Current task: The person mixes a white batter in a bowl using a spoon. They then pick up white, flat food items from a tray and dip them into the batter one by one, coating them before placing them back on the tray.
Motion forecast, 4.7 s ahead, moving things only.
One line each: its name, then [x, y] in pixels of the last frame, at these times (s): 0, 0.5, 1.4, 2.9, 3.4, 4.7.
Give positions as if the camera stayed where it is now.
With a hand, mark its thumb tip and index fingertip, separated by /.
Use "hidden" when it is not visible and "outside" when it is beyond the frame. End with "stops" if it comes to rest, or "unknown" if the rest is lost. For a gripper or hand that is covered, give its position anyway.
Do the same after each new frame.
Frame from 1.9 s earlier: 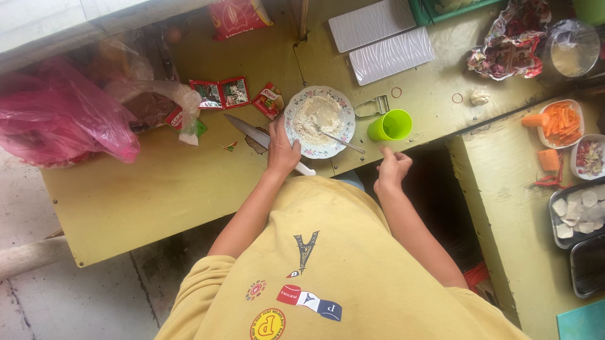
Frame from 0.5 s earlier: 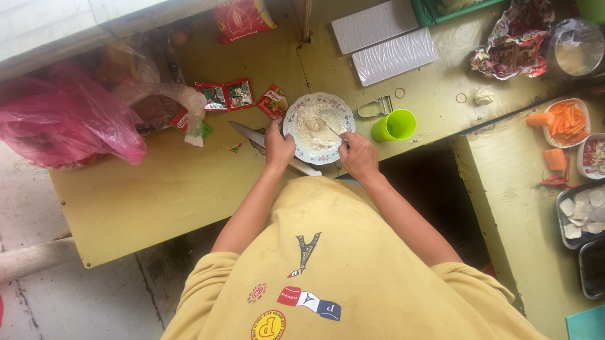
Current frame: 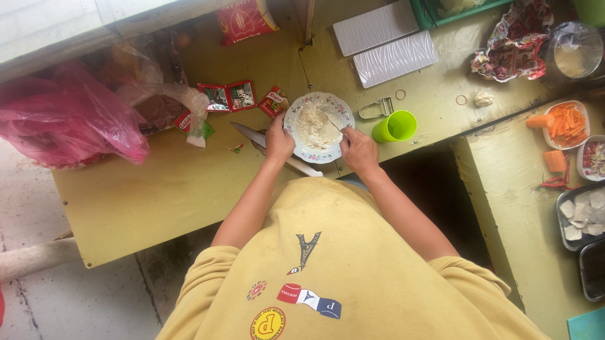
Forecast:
metal spoon: [337, 127] [340, 122] [350, 120] [330, 127] [333, 123] [339, 116]
left hand: [284, 130]/[284, 111] [290, 133]/[290, 111] [293, 139]/[289, 119] [290, 135]/[285, 121] [291, 130]/[287, 119] [293, 140]/[288, 121]
right hand: [344, 137]/[342, 133] [348, 131]/[346, 125] [360, 132]/[359, 126] [345, 138]/[341, 134] [346, 133]/[343, 128] [353, 130]/[348, 119]

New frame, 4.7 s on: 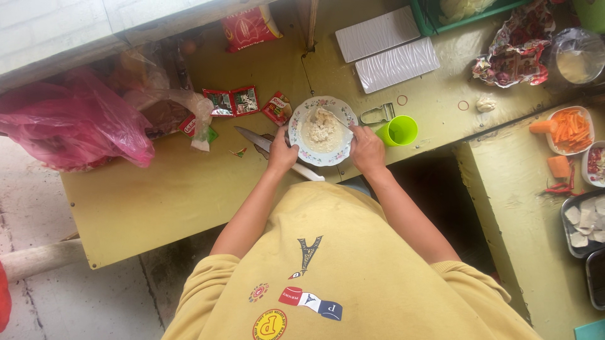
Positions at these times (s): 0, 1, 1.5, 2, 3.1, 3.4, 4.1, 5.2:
metal spoon: [340, 122] [340, 123] [343, 123] [345, 128] [349, 135] [341, 140] [349, 134] [346, 135]
right hand: [354, 136]/[349, 125] [353, 139]/[349, 130] [356, 138]/[354, 128] [359, 139]/[355, 130] [362, 148]/[358, 142] [354, 149]/[353, 145] [353, 140]/[355, 137] [355, 142]/[356, 140]

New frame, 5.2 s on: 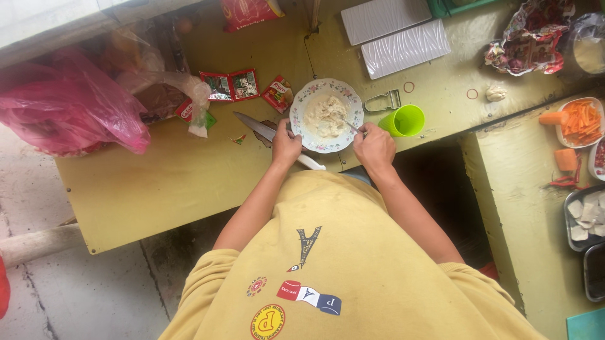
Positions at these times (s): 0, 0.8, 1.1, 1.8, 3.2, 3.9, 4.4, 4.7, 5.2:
metal spoon: [350, 126] [343, 130] [362, 119] [343, 125] [343, 116] [358, 114] [352, 124] [343, 138] [347, 135]
left hand: [299, 135]/[292, 119] [297, 125]/[296, 106] [303, 141]/[298, 115] [296, 128]/[289, 104] [302, 126]/[299, 101] [304, 133]/[297, 116] [303, 130]/[297, 115] [304, 134]/[298, 120] [304, 134]/[299, 119]
right hand: [359, 133]/[360, 131] [351, 139]/[349, 136] [369, 130]/[369, 128] [356, 136]/[354, 132] [358, 131]/[352, 122] [371, 129]/[367, 120] [364, 134]/[362, 128] [356, 143]/[353, 141] [359, 144]/[354, 138]

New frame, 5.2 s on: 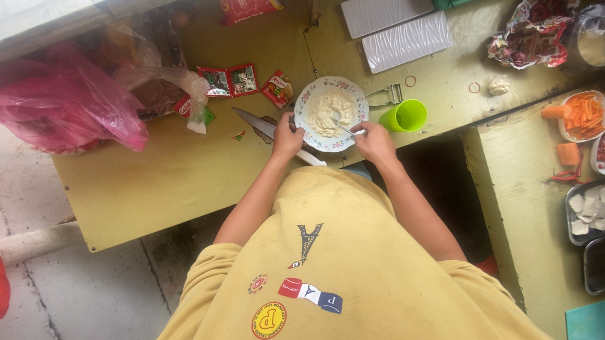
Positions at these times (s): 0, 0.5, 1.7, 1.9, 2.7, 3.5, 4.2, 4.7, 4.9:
metal spoon: [346, 129] [357, 132] [348, 139] [358, 121] [347, 135] [349, 141] [351, 117] [342, 133] [354, 125]
right hand: [358, 139]/[353, 132] [369, 138]/[366, 135] [363, 145]/[359, 140] [367, 130]/[365, 123] [359, 141]/[354, 137] [356, 148]/[353, 142] [359, 126]/[355, 116] [351, 138]/[346, 130] [362, 133]/[359, 125]

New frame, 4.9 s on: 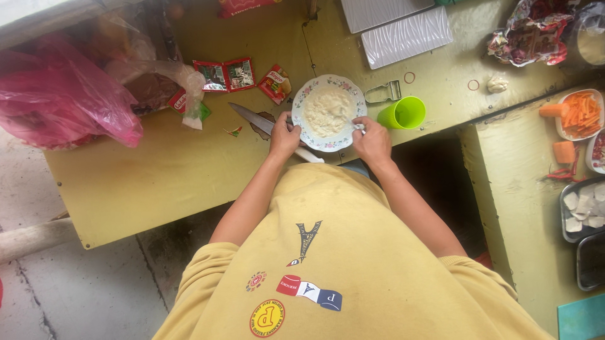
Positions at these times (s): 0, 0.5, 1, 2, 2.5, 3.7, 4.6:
metal spoon: [352, 122] [349, 117] [347, 117] [347, 115] [346, 120] [344, 133] [344, 136]
right hand: [360, 130]/[357, 122] [356, 128]/[353, 119] [354, 126]/[352, 117] [355, 127]/[353, 116] [353, 131]/[351, 121] [356, 144]/[350, 135] [353, 142]/[348, 134]

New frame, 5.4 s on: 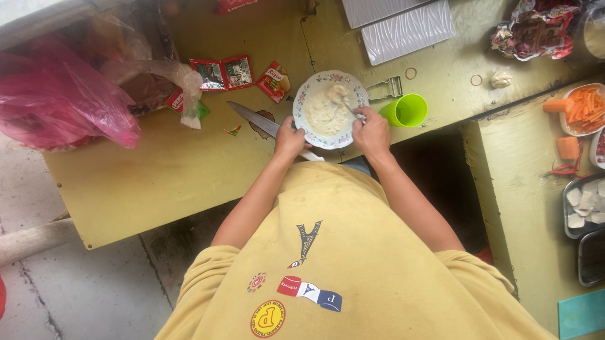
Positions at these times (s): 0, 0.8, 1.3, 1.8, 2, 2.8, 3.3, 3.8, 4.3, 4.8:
metal spoon: [350, 109] [336, 121] [347, 109] [329, 122] [342, 111] [343, 133] [336, 128] [346, 119] [330, 122] [328, 114]
left hand: [302, 129]/[300, 118] [293, 126]/[289, 99] [294, 126]/[289, 101] [295, 126]/[289, 100] [295, 126]/[289, 101] [296, 124]/[289, 100] [297, 126]/[290, 101] [297, 125]/[291, 104] [290, 118]/[282, 97] [291, 119]/[284, 96]
right hand: [360, 121]/[356, 112] [350, 128]/[344, 121] [356, 120]/[352, 112] [340, 128]/[335, 120] [352, 121]/[348, 113] [356, 137]/[350, 132] [347, 135]/[341, 127] [360, 127]/[355, 120] [358, 127]/[339, 118] [351, 120]/[336, 113]

